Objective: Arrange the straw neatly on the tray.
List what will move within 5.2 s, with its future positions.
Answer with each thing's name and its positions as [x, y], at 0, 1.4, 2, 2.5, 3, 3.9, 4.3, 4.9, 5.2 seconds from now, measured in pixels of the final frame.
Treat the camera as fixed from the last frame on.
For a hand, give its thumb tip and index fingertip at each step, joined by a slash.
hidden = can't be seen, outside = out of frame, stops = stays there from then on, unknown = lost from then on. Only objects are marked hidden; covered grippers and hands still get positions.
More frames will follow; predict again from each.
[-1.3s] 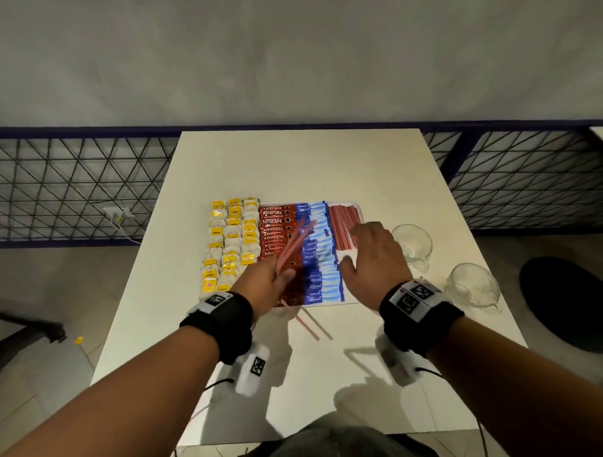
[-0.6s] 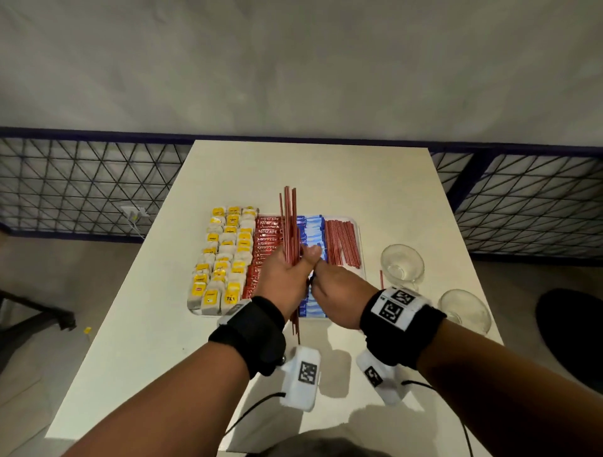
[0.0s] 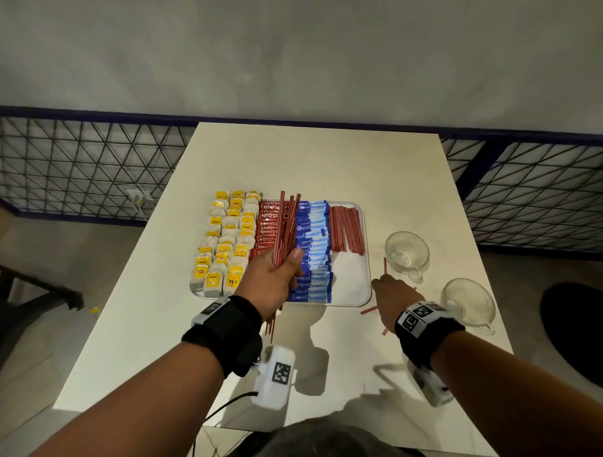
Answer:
bundle of red straws: [283, 247] [305, 257] [308, 223] [316, 237] [326, 254] [319, 251] [325, 277] [313, 270] [308, 260]
left hand: [297, 247]/[297, 268] [321, 285]/[318, 267] [331, 221]/[332, 240] [342, 252]/[343, 243] [346, 261]/[349, 246] [327, 257]/[333, 248] [328, 284]/[330, 267] [332, 279]/[341, 272] [337, 259]/[335, 258]
right hand: [385, 301]/[374, 287] [310, 277]/[315, 280] [332, 240]/[292, 274] [328, 236]/[293, 248] [327, 239]/[296, 246] [354, 218]/[308, 244] [320, 223]/[301, 252] [297, 253]/[292, 249] [317, 227]/[293, 249]

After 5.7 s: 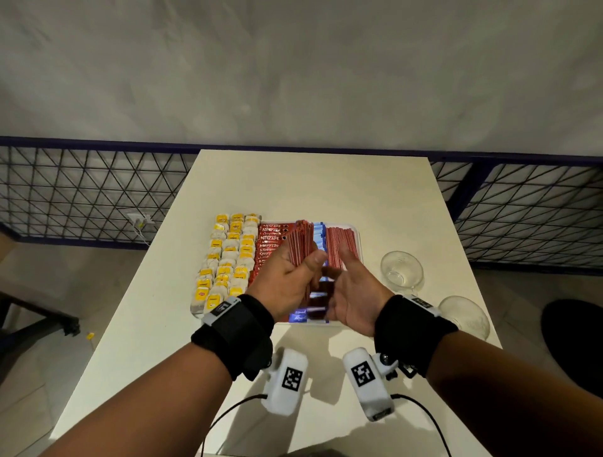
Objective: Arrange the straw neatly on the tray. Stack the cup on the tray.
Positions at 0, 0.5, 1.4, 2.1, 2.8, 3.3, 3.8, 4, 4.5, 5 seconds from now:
bundle of red straws: [301, 256] [334, 313] [349, 314] [345, 289] [351, 292] [352, 289] [351, 289] [351, 290] [340, 233] [340, 233]
left hand: [323, 249]/[319, 268] [345, 306]/[342, 316] [360, 311]/[366, 309] [355, 293]/[351, 294] [349, 289]/[337, 285] [354, 302]/[352, 291] [352, 301]/[341, 278] [347, 288]/[341, 277] [188, 297]/[180, 303] [192, 303]/[198, 296]
right hand: [336, 238]/[296, 269] [321, 269]/[310, 275] [333, 286]/[328, 299] [366, 299]/[368, 307] [365, 304]/[366, 303] [367, 306]/[365, 302] [369, 305]/[366, 302] [367, 304]/[366, 302] [360, 311]/[365, 313] [359, 306]/[352, 316]

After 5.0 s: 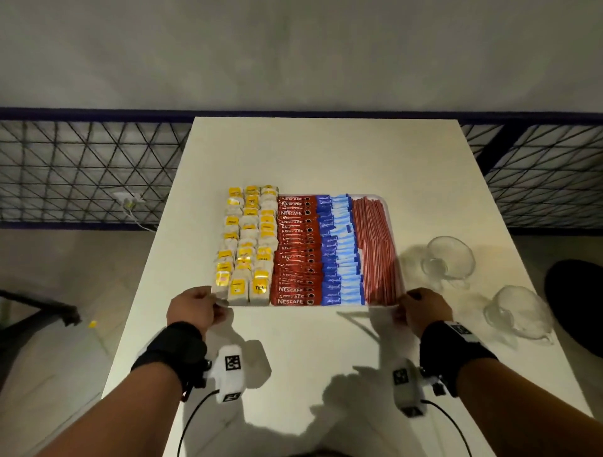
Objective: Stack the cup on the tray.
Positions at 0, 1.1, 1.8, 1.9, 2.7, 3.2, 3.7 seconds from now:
white tray of sachets and tea bags: [306, 249] [306, 201] stops
clear glass cup: [448, 260] [448, 260] [448, 260] [448, 260] [423, 193] [407, 175] [408, 175]
clear glass cup: [518, 313] [518, 313] hidden hidden [469, 259] [424, 224] [410, 213]
left hand: [214, 304]/[219, 296] [223, 244]/[219, 237] [376, 241]/[372, 228] [414, 259]/[411, 234] [439, 215]/[408, 179] [421, 187]/[389, 163] [421, 189]/[389, 165]
right hand: [404, 300]/[397, 312] [380, 255]/[386, 246] [435, 234]/[444, 220] [467, 249]/[482, 225] [477, 286]/[474, 238] [430, 246]/[440, 213] [415, 233]/[425, 199]

